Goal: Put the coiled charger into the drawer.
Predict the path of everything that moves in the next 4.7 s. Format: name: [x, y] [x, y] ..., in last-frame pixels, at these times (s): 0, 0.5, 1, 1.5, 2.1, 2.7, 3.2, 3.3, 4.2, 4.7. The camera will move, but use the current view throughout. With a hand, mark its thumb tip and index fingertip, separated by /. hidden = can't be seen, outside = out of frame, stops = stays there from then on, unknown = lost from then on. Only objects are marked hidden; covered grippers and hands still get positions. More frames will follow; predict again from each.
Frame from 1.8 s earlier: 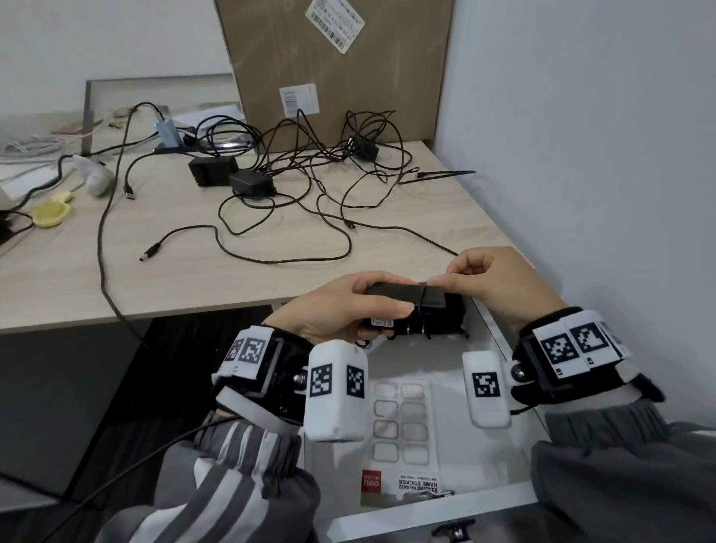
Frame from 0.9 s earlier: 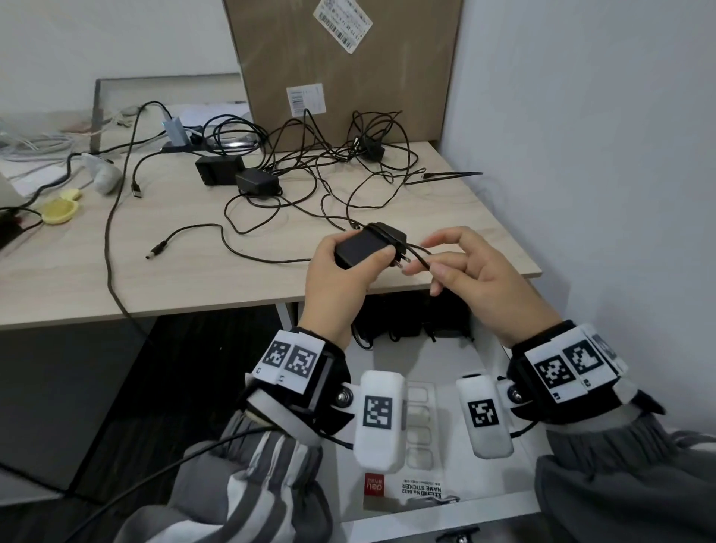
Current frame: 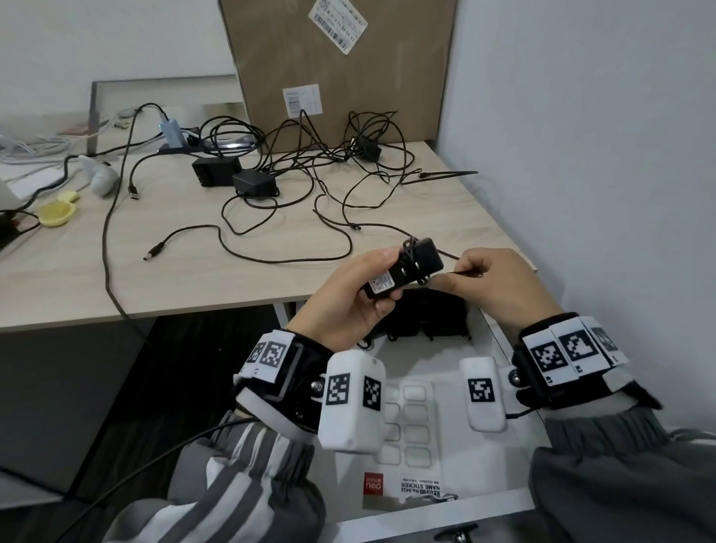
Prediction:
black charger with coiled cable: [404, 268] [407, 311] [397, 293] [366, 250] [397, 263] [404, 300] [352, 248] [359, 247] [381, 251] [417, 289]
left hand: [403, 253]/[412, 256] [408, 314]/[419, 294] [414, 307]/[408, 281] [372, 237]/[357, 236] [386, 246]/[396, 252] [421, 304]/[415, 287] [357, 237]/[344, 236] [355, 235]/[349, 237] [366, 239]/[378, 244] [423, 287]/[417, 282]
right hand: [426, 278]/[458, 288] [434, 292]/[452, 289] [429, 275]/[416, 267] [422, 278]/[396, 257] [435, 262]/[440, 270] [439, 266]/[430, 261] [417, 275]/[401, 263] [408, 283]/[400, 278] [413, 277]/[413, 293] [442, 276]/[443, 272]

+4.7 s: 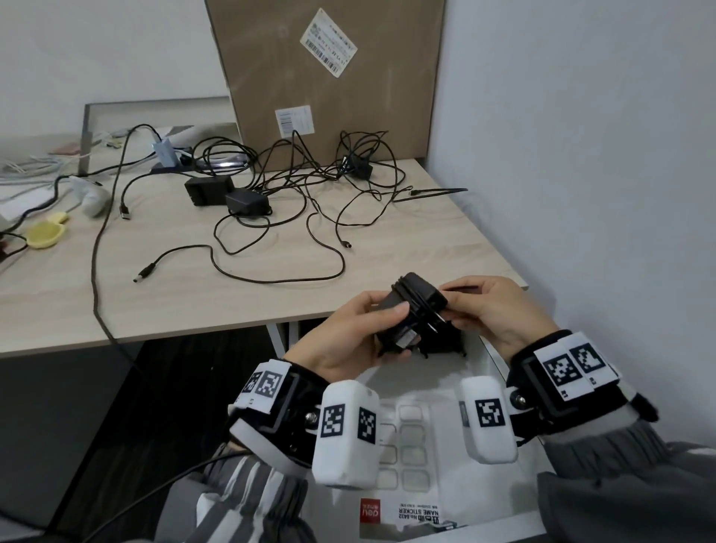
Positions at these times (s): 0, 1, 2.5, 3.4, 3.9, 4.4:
black charger with coiled cable: [409, 310] [427, 378] [441, 384] stops
black charger with white label: [247, 203] [247, 203] [247, 203] [256, 201] [247, 192] [232, 66]
left hand: [415, 307]/[410, 301] [436, 345]/[436, 351] [415, 319]/[422, 321] [244, 193]/[260, 178] [249, 203]/[240, 182] [227, 44]/[239, 71]
right hand: [434, 295]/[435, 291] [477, 276]/[472, 274] [468, 275]/[459, 271] [414, 236]/[405, 231] [403, 231]/[394, 225] [362, 177]/[354, 169]

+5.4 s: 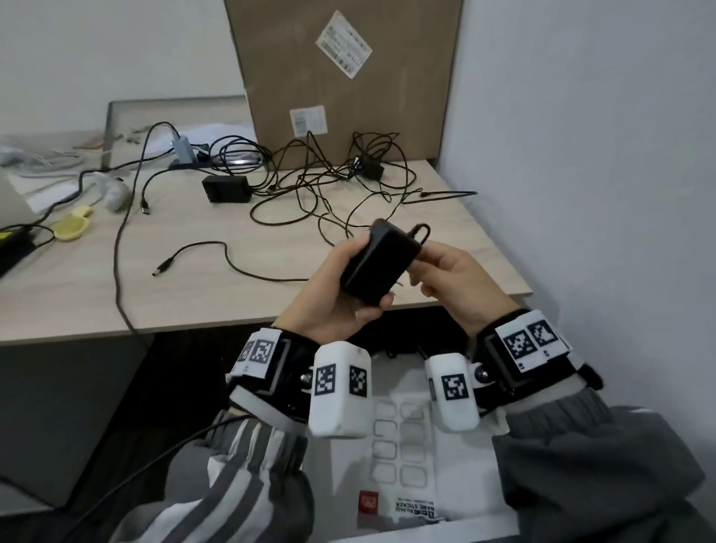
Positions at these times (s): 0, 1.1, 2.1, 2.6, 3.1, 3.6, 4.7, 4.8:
black charger with white label: [380, 261] [317, 240] [351, 241] [362, 249] [371, 259] [314, 242] [383, 275] [369, 265]
left hand: [369, 233]/[398, 250] [294, 227]/[319, 230] [340, 236]/[360, 240] [354, 253]/[370, 253] [374, 251]/[380, 262] [300, 234]/[332, 234] [396, 274]/[384, 257] [387, 266]/[373, 248]
right hand: [398, 267]/[396, 259] [429, 246]/[421, 237] [411, 246]/[398, 241] [408, 257]/[396, 256] [391, 274]/[385, 277] [410, 266]/[413, 283] [408, 258]/[397, 253] [401, 264]/[386, 248]

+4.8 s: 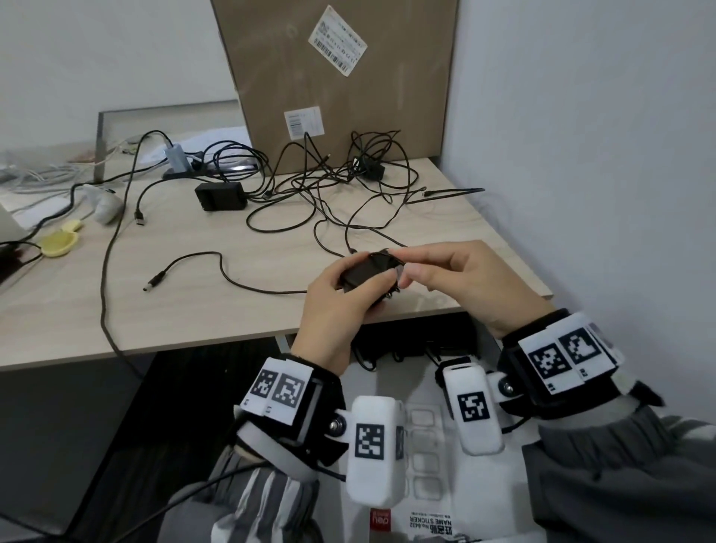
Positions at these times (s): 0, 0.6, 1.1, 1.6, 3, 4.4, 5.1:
black charger with white label: [373, 273] [354, 259] [365, 261] [397, 273] [262, 105] [355, 264] [283, 152]
left hand: [392, 272]/[376, 254] [360, 260]/[349, 249] [365, 264]/[372, 253] [375, 260]/[391, 266] [222, 87]/[254, 111] [331, 218]/[350, 221] [252, 124]/[270, 144]
right hand: [408, 269]/[390, 253] [395, 277]/[387, 270] [397, 283]/[387, 277] [418, 294]/[423, 288] [311, 153]/[291, 173] [390, 226]/[407, 250] [329, 205]/[302, 220]

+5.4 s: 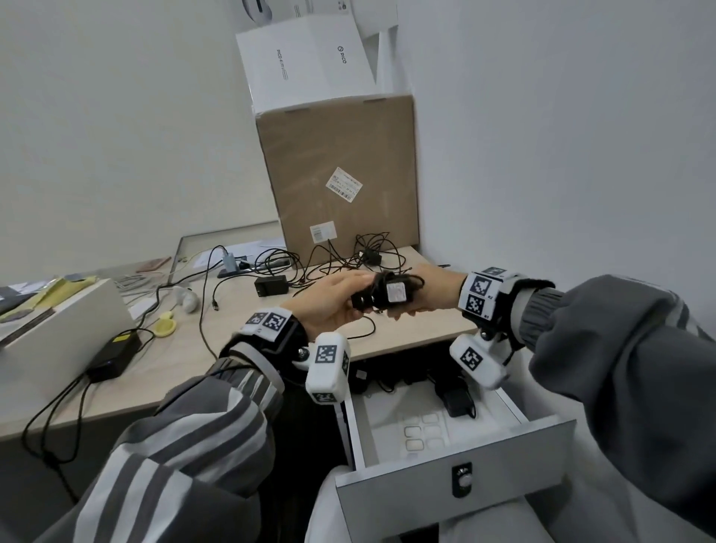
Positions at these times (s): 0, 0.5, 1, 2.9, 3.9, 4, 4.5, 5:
black charger with white label: [384, 292] [404, 339] [417, 328] [420, 394] hidden hidden hidden [415, 393]
black rectangular power adapter: [271, 286] [271, 286] [271, 286] [271, 286] [278, 278] [277, 283] [276, 271] [306, 236]
left hand: [372, 276]/[385, 279] [401, 322]/[404, 323] [394, 309]/[404, 327] [428, 364]/[410, 393] [281, 277]/[279, 274] [281, 283]/[275, 279] [283, 264]/[275, 260] [312, 222]/[320, 217]
right hand: [387, 315]/[396, 313] [404, 322]/[399, 331] [407, 331]/[402, 335] [454, 369]/[468, 372] [312, 259]/[315, 267] [313, 260]/[315, 267] [324, 255]/[318, 259] [352, 206]/[355, 183]

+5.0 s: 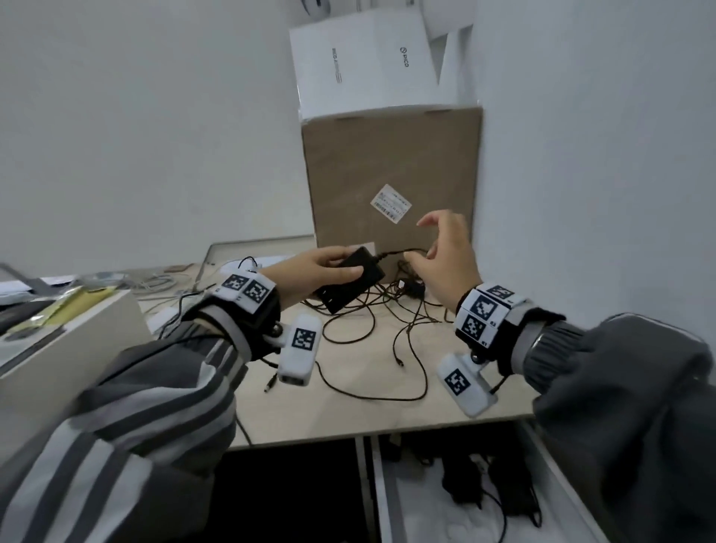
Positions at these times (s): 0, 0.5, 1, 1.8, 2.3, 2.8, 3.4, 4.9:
black rectangular power adapter: [349, 280] [420, 360] [424, 368] [407, 379] [309, 333] [370, 345] [436, 363] [492, 388]
left hand: [361, 269]/[371, 263] [426, 325]/[423, 342] [427, 330]/[433, 352] [406, 354]/[398, 342] [309, 308]/[302, 307] [366, 319]/[369, 326] [435, 335]/[440, 337] [477, 336]/[482, 367]
right hand: [411, 251]/[418, 223] [476, 315]/[472, 331] [462, 326]/[445, 329] [458, 337]/[455, 342] [493, 299]/[492, 310] [507, 338]/[517, 313] [470, 316]/[470, 347] [448, 374]/[468, 398]

